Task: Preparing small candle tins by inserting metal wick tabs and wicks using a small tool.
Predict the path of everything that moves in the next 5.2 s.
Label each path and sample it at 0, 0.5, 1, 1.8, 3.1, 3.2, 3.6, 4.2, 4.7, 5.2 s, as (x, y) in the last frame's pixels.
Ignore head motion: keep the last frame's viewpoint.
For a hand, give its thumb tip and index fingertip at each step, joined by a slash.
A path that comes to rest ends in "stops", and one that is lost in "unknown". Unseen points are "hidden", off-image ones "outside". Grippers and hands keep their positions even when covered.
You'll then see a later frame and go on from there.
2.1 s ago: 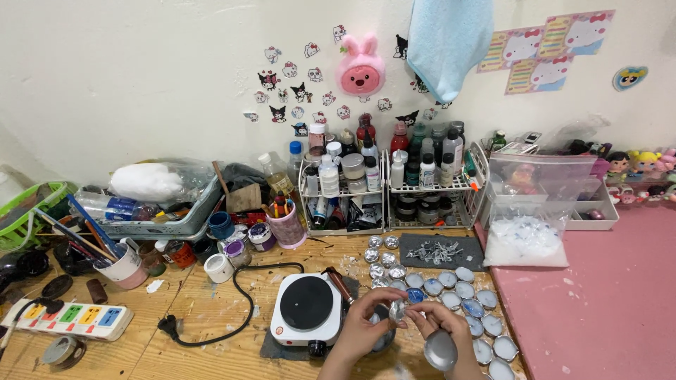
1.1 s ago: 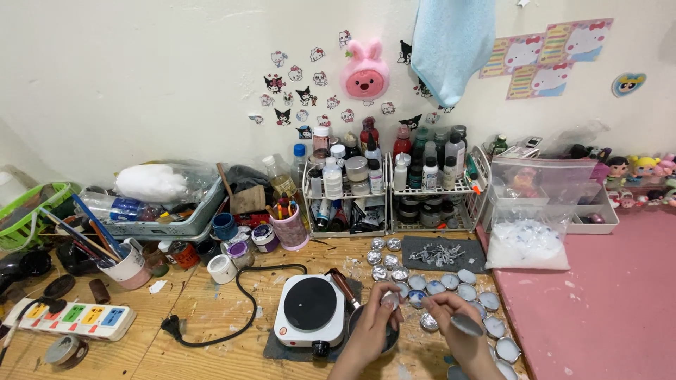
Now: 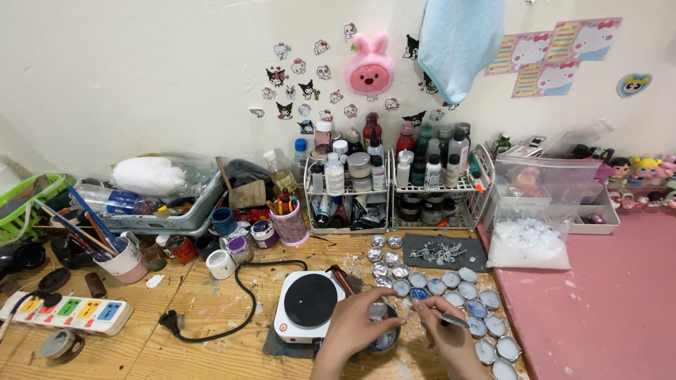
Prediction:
metal spoon: (441, 315) (432, 330) (443, 323) (462, 312) (434, 332) (434, 331) stops
small aluminium tealight tin: (377, 311) (388, 316) (384, 299) (394, 288) (383, 294) (382, 295) (381, 297) (379, 297) (377, 297) (384, 291)
left hand: (405, 323)/(394, 294) (405, 319)/(405, 305) (375, 287)/(392, 278) (385, 290)/(391, 272) (379, 290)/(387, 282) (377, 289)/(388, 285) (374, 286)/(388, 290) (369, 281)/(389, 292) (367, 283)/(388, 295) (374, 286)/(388, 281)
right hand: (417, 304)/(414, 312) (415, 311)/(415, 312) (461, 253)/(471, 251) (466, 290)/(443, 293) (416, 319)/(409, 308) (419, 318)/(411, 309) (421, 314)/(410, 307) (421, 313)/(412, 308) (422, 319)/(412, 311) (421, 318)/(414, 306)

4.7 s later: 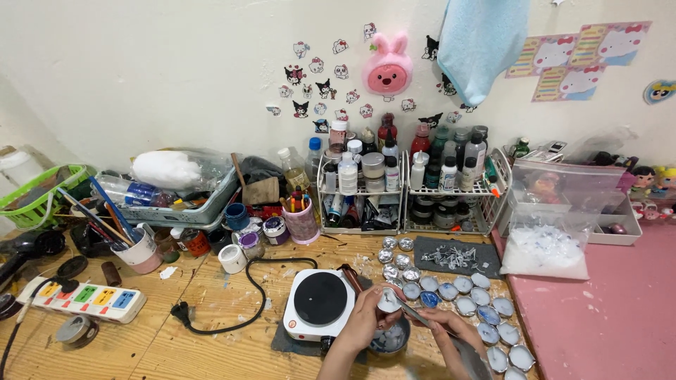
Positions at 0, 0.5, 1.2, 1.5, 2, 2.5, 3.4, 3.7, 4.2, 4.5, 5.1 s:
metal spoon: (444, 331) (444, 333) (447, 333) (449, 333) (450, 335) (451, 332) (435, 298) (438, 300) (443, 311) stops
small aluminium tealight tin: (389, 300) (396, 295) (394, 307) (389, 312) (390, 312) (387, 310) (402, 301) (405, 295) (392, 286) (404, 300) (410, 300)
left hand: (379, 285)/(400, 298) (387, 289)/(401, 285) (382, 289)/(403, 301) (382, 292)/(401, 306) (382, 290)/(402, 307) (381, 290)/(399, 309) (403, 314)/(403, 287) (396, 309)/(400, 283) (386, 289)/(394, 270) (398, 293)/(404, 281) (405, 302)/(405, 291)
right hand: (433, 324)/(423, 316) (433, 323)/(426, 311) (433, 324)/(423, 317) (438, 324)/(427, 320) (438, 329)/(427, 321) (441, 322)/(431, 322) (414, 298)/(428, 306) (418, 298)/(431, 305) (419, 302)/(435, 311) stops

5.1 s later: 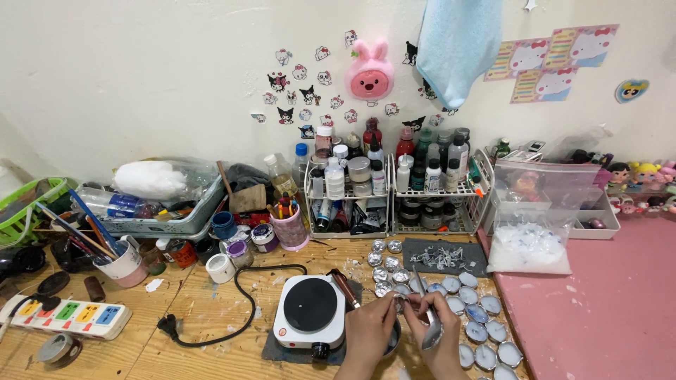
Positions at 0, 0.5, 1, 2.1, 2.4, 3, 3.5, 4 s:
metal spoon: (428, 311) (435, 310) (469, 294) (439, 312) (473, 302) (469, 309) (470, 312) (465, 313)
small aluminium tealight tin: (399, 302) (399, 306) hidden (409, 308) (450, 305) (445, 327) stops
left hand: (395, 303)/(394, 293) (393, 302)/(392, 297) (376, 289)/(376, 280) (402, 305)/(399, 296) (378, 290)/(377, 277) (384, 295)/(386, 284) (386, 297)/(388, 288) (395, 303)/(400, 296)
right hand: (407, 306)/(421, 309) (410, 304)/(425, 308) (447, 280)/(461, 286) (416, 305)/(434, 312) (458, 298)/(472, 299) (456, 307)/(464, 302) (463, 316)/(467, 306) (459, 318)/(465, 308)

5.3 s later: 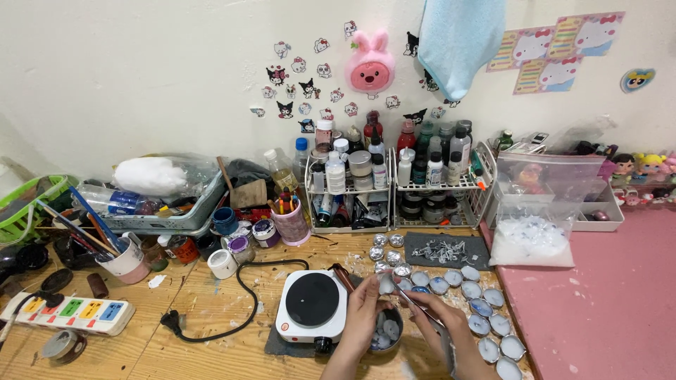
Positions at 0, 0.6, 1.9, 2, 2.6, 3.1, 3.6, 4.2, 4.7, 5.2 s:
metal spoon: (434, 322) (437, 325) (446, 311) (447, 310) (434, 326) (432, 325) (437, 309) (434, 317) (434, 313) (436, 309)
left hand: (374, 278)/(391, 274) (372, 284)/(395, 282) (376, 285)/(398, 292) (377, 286)/(401, 291) (378, 285)/(396, 285) (378, 281)/(391, 275) (370, 285)/(393, 293) (378, 280)/(392, 271) (369, 285)/(386, 286) (369, 282)/(386, 288)
right hand: (413, 311)/(408, 292) (409, 315)/(403, 296) (423, 298)/(414, 305) (425, 297)/(415, 304) (414, 311)/(407, 302) (413, 310)/(408, 299) (419, 300)/(409, 302) (419, 304)/(413, 297) (416, 302)/(408, 302) (419, 300)/(408, 301)

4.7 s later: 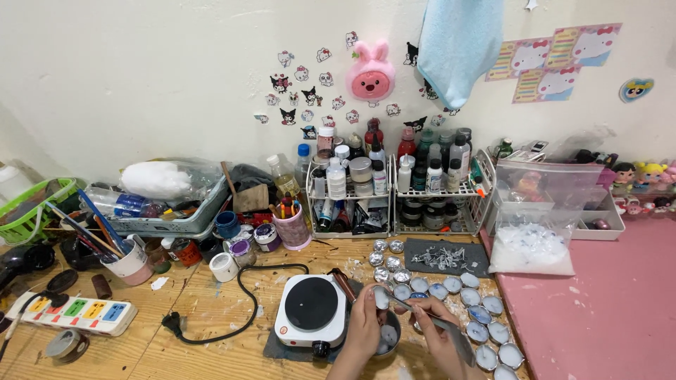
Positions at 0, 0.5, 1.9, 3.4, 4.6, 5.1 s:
left hand: (370, 290)/(387, 292) (370, 287)/(387, 294) (385, 290)/(391, 279) (391, 295)/(382, 272) (369, 296)/(383, 299) (375, 284)/(381, 266)

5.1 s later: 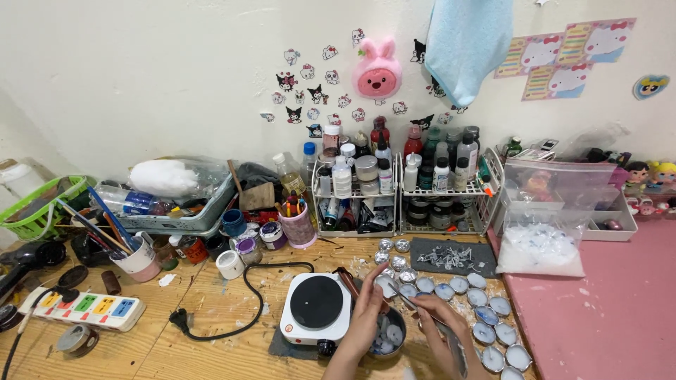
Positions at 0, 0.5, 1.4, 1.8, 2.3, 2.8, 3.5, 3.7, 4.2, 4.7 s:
metal spoon: (438, 324) (436, 325) (440, 320) (444, 309) (443, 309) (444, 309) (444, 306) (443, 310) (435, 322) (442, 317)
tealight tin with pale wax: (384, 287) (386, 287) (387, 291) (386, 293) (388, 295) (389, 297) (387, 297) (382, 299) stops
left hand: (378, 283)/(385, 265) (383, 289)/(386, 272) (383, 284)/(388, 277) (380, 283)/(390, 282) (376, 283)/(394, 284) (377, 284)/(395, 286) (374, 283)/(396, 285) (369, 287)/(390, 292) stops
right hand: (420, 312)/(414, 302) (419, 313)/(418, 306) (424, 312)/(417, 300) (429, 301)/(421, 301) (435, 299)/(430, 304) (434, 300)/(428, 305) (435, 296)/(428, 302) (431, 302)/(425, 305) (424, 311)/(419, 315) (431, 308)/(425, 310)

